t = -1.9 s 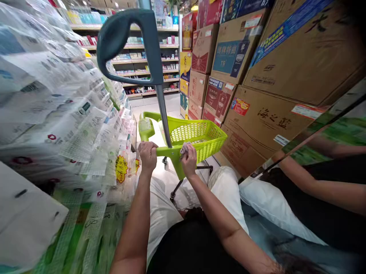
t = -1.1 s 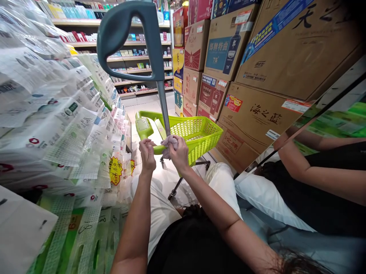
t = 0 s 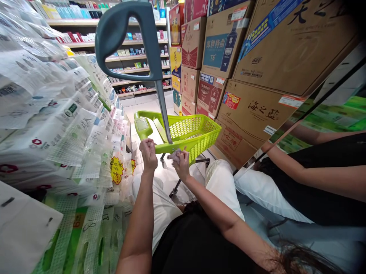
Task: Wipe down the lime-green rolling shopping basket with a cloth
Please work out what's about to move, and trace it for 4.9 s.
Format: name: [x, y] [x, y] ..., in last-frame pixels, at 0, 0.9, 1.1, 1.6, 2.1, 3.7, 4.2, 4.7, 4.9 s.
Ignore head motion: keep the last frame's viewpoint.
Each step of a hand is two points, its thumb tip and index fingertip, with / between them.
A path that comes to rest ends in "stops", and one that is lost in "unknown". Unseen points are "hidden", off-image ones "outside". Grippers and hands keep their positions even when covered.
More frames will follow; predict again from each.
lime-green rolling shopping basket: [181, 137] [181, 136] [181, 135] [181, 135] [180, 135] [175, 136] [175, 133] [176, 135] [172, 138]
grey-lilac cloth: [174, 156] [179, 165] [178, 158] [178, 159] [178, 144] [189, 137] [179, 139] [169, 141] [163, 143]
left hand: [152, 144]/[153, 142] [157, 144]/[155, 143] [158, 144]/[156, 143] [160, 144]/[158, 144] [160, 146]/[160, 144] [143, 138]/[147, 147] [133, 132]/[129, 132] [153, 134]/[139, 132] [146, 134]/[132, 131]
right hand: [175, 158]/[175, 156] [178, 165]/[182, 165] [176, 158]/[181, 158] [176, 158]/[181, 158] [178, 147]/[182, 141] [189, 138]/[187, 136] unknown

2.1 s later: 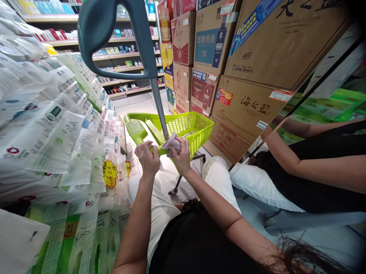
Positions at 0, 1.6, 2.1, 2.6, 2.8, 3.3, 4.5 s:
lime-green rolling shopping basket: [174, 135] [169, 136] [170, 133] [170, 134] [167, 137] hidden [167, 148]
grey-lilac cloth: [172, 144] [184, 136] [174, 138] [163, 141] [157, 144] [134, 132] [155, 120]
left hand: [153, 147]/[153, 145] [136, 139]/[141, 148] [125, 134]/[121, 134] [147, 135]/[132, 134] [139, 135]/[125, 132] unknown
right hand: [173, 147]/[176, 141] [184, 137]/[181, 135] unknown

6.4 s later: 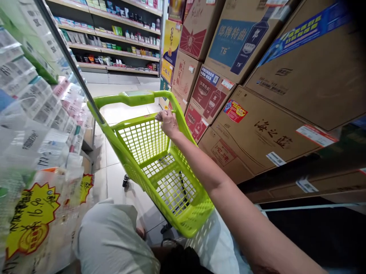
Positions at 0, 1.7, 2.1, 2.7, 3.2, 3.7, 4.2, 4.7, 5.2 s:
grey-lilac cloth: [161, 116] [162, 130] [161, 132] [149, 132] [145, 143] [138, 136] [131, 127] [146, 143] hidden
right hand: [160, 120]/[156, 118] [166, 129]/[164, 125] [162, 130]/[161, 124] [153, 131]/[151, 128] [147, 139]/[144, 136] [140, 139]/[136, 134] [129, 136]/[126, 133] [148, 140]/[145, 137] unknown

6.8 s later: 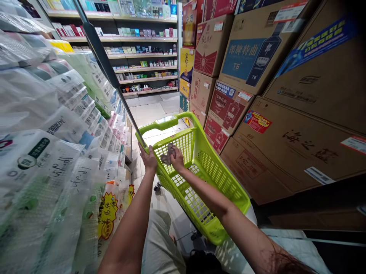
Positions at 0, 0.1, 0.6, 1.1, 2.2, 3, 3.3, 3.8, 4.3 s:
lime-green rolling shopping basket: [190, 175] [189, 174] [188, 174] [182, 160] [180, 150] [191, 156] [197, 162] [202, 169] [199, 167]
grey-lilac cloth: [168, 154] [171, 149] [170, 136] [149, 144] [165, 154] [192, 158] [195, 166] [201, 170] [200, 164]
left hand: [150, 144]/[139, 141] [149, 145]/[138, 142] [146, 146]/[135, 143] [137, 151]/[130, 149] [144, 155]/[156, 161] [169, 163]/[173, 168] [177, 166]/[181, 171] [184, 167]/[184, 172] [184, 166]/[186, 169]
right hand: [175, 150]/[173, 143] [176, 147]/[173, 141] [173, 139]/[166, 138] [156, 147]/[147, 144] [162, 158]/[165, 146] [194, 162]/[191, 155] [199, 163]/[197, 157] [201, 166]/[200, 160] [201, 159]/[201, 153]

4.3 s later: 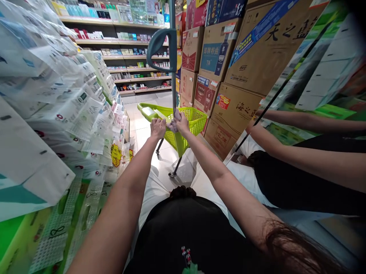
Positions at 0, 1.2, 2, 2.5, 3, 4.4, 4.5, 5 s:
grey-lilac cloth: [175, 121] [174, 116] [178, 136] [179, 136] [180, 135] [182, 137] [186, 126] [186, 122]
left hand: [164, 120]/[167, 126] [165, 123]/[168, 127] [168, 123]/[170, 127] [168, 122]/[170, 126] [167, 122]/[169, 127] [177, 127]/[176, 129] [178, 127]/[178, 129] [165, 123]/[168, 126]
right hand: [175, 117]/[176, 114] [171, 112]/[174, 109] [181, 136]/[182, 130] unknown

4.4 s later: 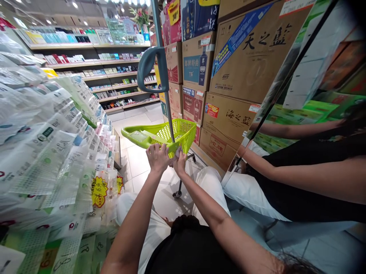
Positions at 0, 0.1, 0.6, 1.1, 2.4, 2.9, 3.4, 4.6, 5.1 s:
lime-green rolling shopping basket: [164, 139] [163, 138] [161, 142] [160, 143] [162, 141] [160, 143] [155, 145] [157, 148] [158, 146]
grey-lilac cloth: [176, 156] [178, 144] [177, 141] [179, 150] [176, 159] [178, 158] [181, 156] [180, 143] [187, 140]
left hand: [167, 149]/[168, 150] [169, 149]/[169, 150] [153, 146]/[158, 147] [155, 147]/[159, 148] [156, 147]/[160, 147] [160, 148]/[163, 149] [163, 149]/[164, 151] [166, 153]/[156, 142] [164, 156]/[155, 142]
right hand: [176, 157]/[178, 148] [178, 152]/[178, 143] [173, 137]/[176, 132] [181, 151]/[176, 141] [178, 161]/[185, 147] unknown

